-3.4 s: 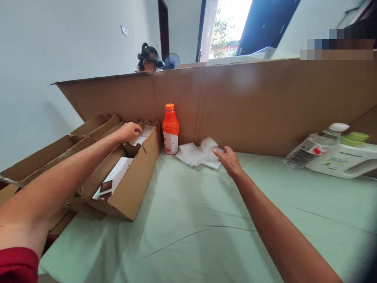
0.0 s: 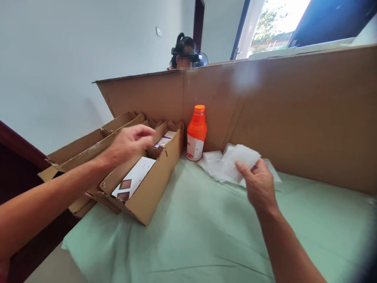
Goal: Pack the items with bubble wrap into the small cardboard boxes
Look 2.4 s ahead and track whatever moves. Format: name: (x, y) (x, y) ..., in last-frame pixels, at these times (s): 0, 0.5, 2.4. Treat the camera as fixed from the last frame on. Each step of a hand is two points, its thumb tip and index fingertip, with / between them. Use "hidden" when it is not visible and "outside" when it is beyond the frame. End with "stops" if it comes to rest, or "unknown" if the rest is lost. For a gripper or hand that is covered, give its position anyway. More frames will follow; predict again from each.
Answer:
white bubble wrap piece: (201, 150) (247, 165) (247, 165)
left hand: (153, 142)/(155, 137) (128, 151)/(127, 152) unknown

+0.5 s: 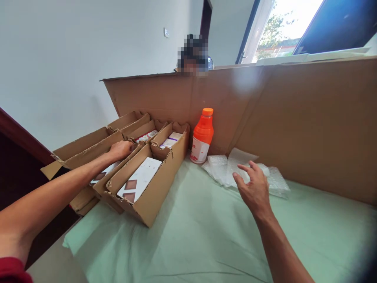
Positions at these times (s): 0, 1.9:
right hand: (234, 172)/(236, 166) (211, 186)/(209, 177)

